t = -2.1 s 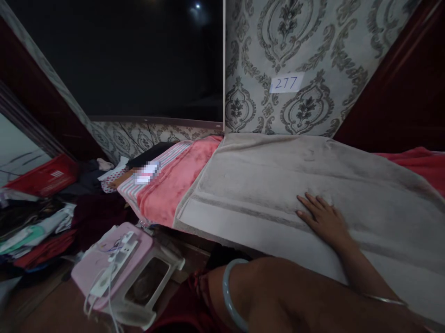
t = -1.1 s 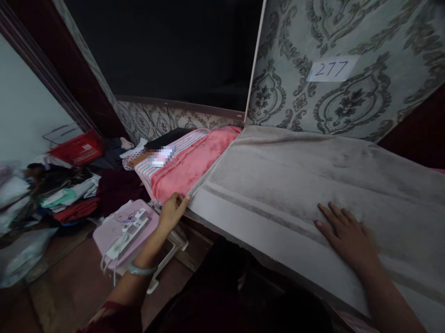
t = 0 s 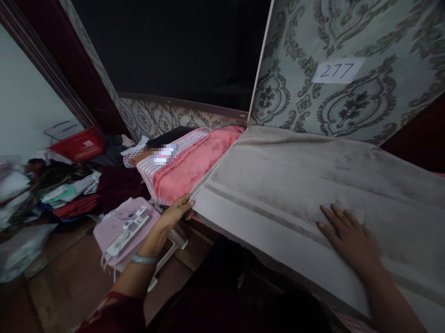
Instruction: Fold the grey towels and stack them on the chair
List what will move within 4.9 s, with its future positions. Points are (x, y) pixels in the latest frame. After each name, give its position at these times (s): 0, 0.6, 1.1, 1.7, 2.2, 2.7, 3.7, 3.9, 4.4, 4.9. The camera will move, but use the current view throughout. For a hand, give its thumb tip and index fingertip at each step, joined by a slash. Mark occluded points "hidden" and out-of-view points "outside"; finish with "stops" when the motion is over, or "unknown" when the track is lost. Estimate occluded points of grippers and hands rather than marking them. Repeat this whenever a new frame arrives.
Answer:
left hand: (198, 201)/(195, 204) (191, 189)/(192, 207) (199, 196)/(194, 205) (204, 201)/(201, 201) (200, 197)/(199, 209) (193, 196)/(200, 206) (202, 198)/(201, 201) (196, 193)/(196, 202) (195, 195)/(193, 199) (202, 187)/(199, 190)

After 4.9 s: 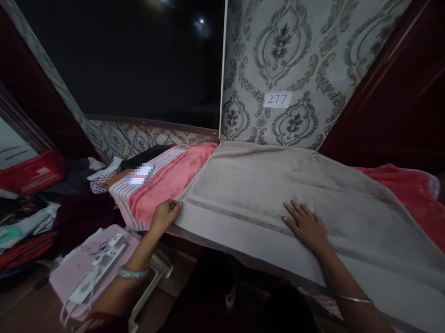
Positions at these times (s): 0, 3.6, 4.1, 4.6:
grey towel: (278, 196) (267, 183) (262, 184) (258, 191)
left hand: (182, 203)/(179, 207) (220, 144)/(213, 146) (224, 143)/(219, 147) unknown
right hand: (284, 217)/(284, 204) (376, 143)/(376, 148) (341, 158)/(344, 155) (304, 160)/(305, 155)

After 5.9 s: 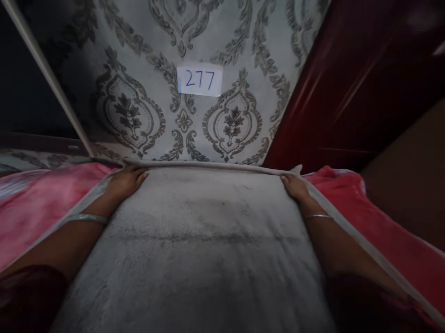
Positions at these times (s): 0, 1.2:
grey towel: (205, 240) (225, 314)
left hand: (145, 174)/(145, 170) (7, 277)/(24, 269)
right hand: (282, 176)/(280, 175) (390, 277)/(388, 276)

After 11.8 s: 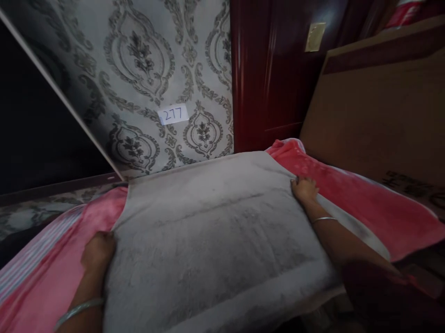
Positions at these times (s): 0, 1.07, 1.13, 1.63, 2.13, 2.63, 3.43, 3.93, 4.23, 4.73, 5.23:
grey towel: (212, 231) (214, 223) (214, 222) (217, 226) (225, 227) (222, 225) (220, 225) (218, 223) stops
right hand: (292, 179)/(295, 177) (288, 178)/(288, 170) (288, 180)/(287, 171) (292, 185)/(287, 176) (296, 178)/(294, 176) (262, 195)/(259, 190) (263, 189)/(262, 190) (273, 188)/(271, 188) (276, 189)/(272, 186) (283, 185)/(280, 184) (280, 187)/(278, 186)

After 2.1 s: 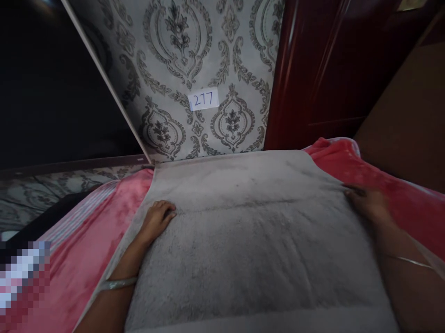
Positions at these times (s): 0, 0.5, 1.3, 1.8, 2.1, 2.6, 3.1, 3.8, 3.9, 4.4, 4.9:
grey towel: (245, 227) (242, 225) (241, 225) (239, 221) (238, 220) (238, 218) (238, 221) (239, 226) (239, 230) (250, 264) (250, 268)
left hand: (174, 213)/(175, 212) (165, 205)/(166, 207) (173, 208)/(166, 213) (172, 208)/(167, 211) (172, 209)/(167, 213) (170, 208)/(168, 212) (170, 212)/(164, 217) (164, 220)/(160, 222) (164, 220)/(163, 221) (143, 248)/(139, 252) (139, 271)/(138, 261)
right hand: (346, 186)/(342, 184) (295, 199)/(291, 193) (298, 193)/(297, 194) (311, 194)/(308, 194) (315, 196)/(309, 192) (325, 193)/(320, 191) (321, 195)/(318, 193) (313, 198)/(314, 197) (314, 198)/(316, 198) (372, 228)/(370, 226) (365, 251)/(356, 237)

